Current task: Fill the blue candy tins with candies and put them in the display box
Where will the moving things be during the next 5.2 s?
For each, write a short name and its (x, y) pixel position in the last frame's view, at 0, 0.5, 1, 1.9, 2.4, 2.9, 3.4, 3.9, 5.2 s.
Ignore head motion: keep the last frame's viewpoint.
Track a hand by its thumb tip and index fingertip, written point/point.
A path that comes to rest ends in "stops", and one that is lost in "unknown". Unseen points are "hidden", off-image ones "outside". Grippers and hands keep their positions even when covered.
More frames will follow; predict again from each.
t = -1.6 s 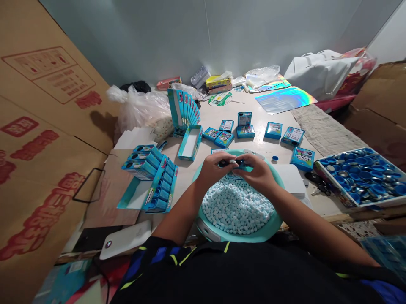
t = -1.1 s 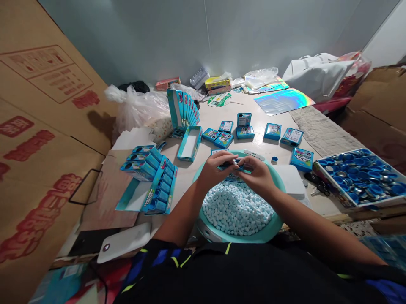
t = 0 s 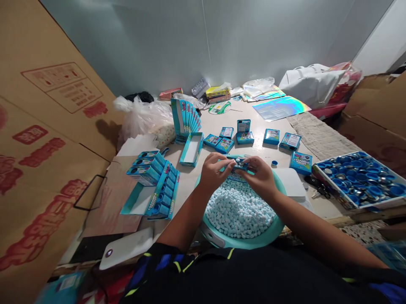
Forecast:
blue candy tin: (237, 168) (237, 169) (297, 150) (295, 165) (295, 165) (295, 165) (282, 159) (260, 167) (297, 170)
left hand: (234, 163)/(235, 162) (236, 166)/(236, 161) (242, 177)/(239, 174) (242, 192)/(239, 186) (244, 194)/(241, 192) (256, 184)/(256, 183) (248, 153)/(258, 155) (247, 156)/(259, 159) (252, 195)/(250, 198)
right hand: (236, 170)/(243, 165) (236, 171)/(242, 164) (296, 153)/(316, 146) (323, 193)/(323, 191) (322, 193)/(320, 191) (300, 180)/(322, 165) (281, 169)/(280, 154) (268, 171)/(259, 161) (334, 188)/(334, 184)

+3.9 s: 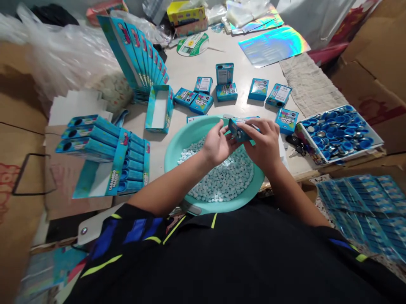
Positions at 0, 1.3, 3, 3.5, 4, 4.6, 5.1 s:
blue candy tin: (239, 132) (277, 131) (151, 146) (116, 158) (88, 168) (84, 166) (84, 166)
blue candy tin: (202, 103) (202, 103) (202, 103) (200, 107) (200, 110) (187, 128) (194, 135)
left hand: (224, 119)/(237, 122) (230, 162)/(228, 165) (174, 176)/(146, 143) unknown
right hand: (246, 136)/(236, 124) (308, 148)/(309, 144) (201, 146)/(190, 89) (191, 124)/(198, 103) (191, 119)/(196, 103) (207, 153)/(193, 112) (207, 186)/(196, 188)

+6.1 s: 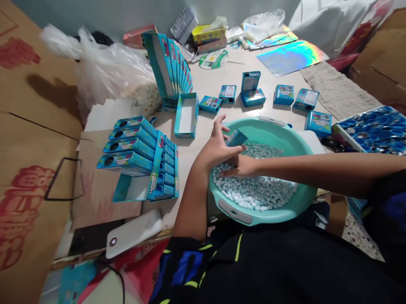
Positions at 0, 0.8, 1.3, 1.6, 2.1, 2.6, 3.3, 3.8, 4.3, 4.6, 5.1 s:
blue candy tin: (234, 141) (231, 138) (230, 139) (236, 151) (235, 150) (238, 148) (239, 147) (238, 147) stops
handful of pale blue candies: hidden (237, 171) (255, 145) (264, 123) (251, 126) (251, 130) (249, 132) (247, 133) (244, 133) (246, 130) (245, 130)
left hand: (243, 149)/(227, 117) (233, 150)/(234, 125) (239, 145)/(236, 129) (241, 154)/(244, 140) (241, 157)/(245, 146) (243, 156)/(247, 147) (244, 155)/(245, 144) (243, 153)/(246, 141) (243, 151)/(245, 142) (242, 147)/(238, 137) (242, 147)/(244, 141)
right hand: (219, 176)/(215, 168) (239, 184)/(227, 172) (249, 160)/(248, 152) (251, 121)/(254, 110) (246, 118)/(251, 112) (242, 118)/(244, 117) (241, 120)/(246, 119) (240, 119)/(246, 119) (243, 117)/(245, 117) (247, 110)/(252, 120) (249, 108)/(248, 118)

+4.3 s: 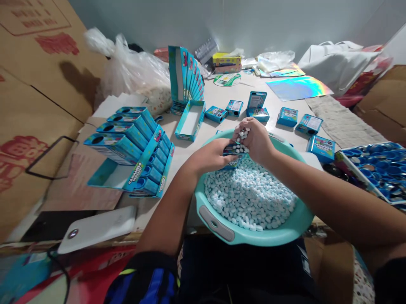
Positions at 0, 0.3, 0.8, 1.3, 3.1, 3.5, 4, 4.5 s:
blue candy tin: (233, 153) (232, 151) (231, 150) (231, 148) (226, 144) (227, 143) (232, 158) (230, 158)
left hand: (238, 158)/(242, 150) (237, 154)/(235, 143) (237, 154)/(240, 148) (235, 155)/(235, 152) (231, 146)/(229, 135) (230, 148)/(230, 132) (238, 164)/(243, 151) (239, 163)/(239, 150)
right hand: (241, 122)/(244, 124) (246, 116)/(250, 128) (248, 113)/(246, 125) (238, 119)/(233, 131) unknown

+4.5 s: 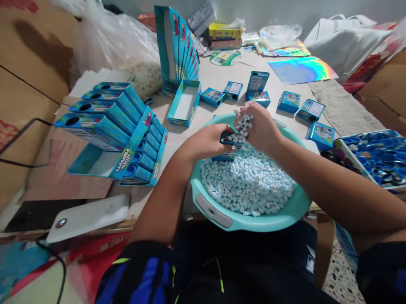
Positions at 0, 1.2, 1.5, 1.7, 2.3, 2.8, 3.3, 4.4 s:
blue candy tin: (227, 145) (225, 126) (226, 127) (226, 127) (229, 128) (227, 126) (337, 118) (312, 133)
left hand: (236, 150)/(237, 137) (232, 132)/(230, 112) (231, 135)/(233, 115) (231, 135)/(232, 115) (233, 139)/(234, 114) (232, 124)/(224, 102) (241, 150)/(231, 142) (241, 135)/(235, 130)
right hand: (238, 103)/(244, 112) (225, 116)/(230, 115) (232, 123)/(230, 122) (239, 123)/(232, 121) (235, 121)/(234, 124) (226, 130)/(225, 115) (334, 121)/(351, 103) (339, 154)/(332, 155)

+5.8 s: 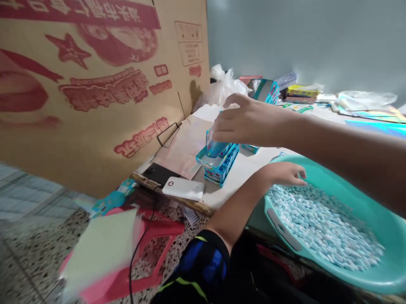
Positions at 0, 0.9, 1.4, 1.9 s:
blue candy tin: (217, 142) (212, 147) (209, 151) (211, 142)
right hand: (222, 136)/(220, 144) (222, 147)/(209, 135) (215, 152)/(204, 143) (288, 127)/(284, 124)

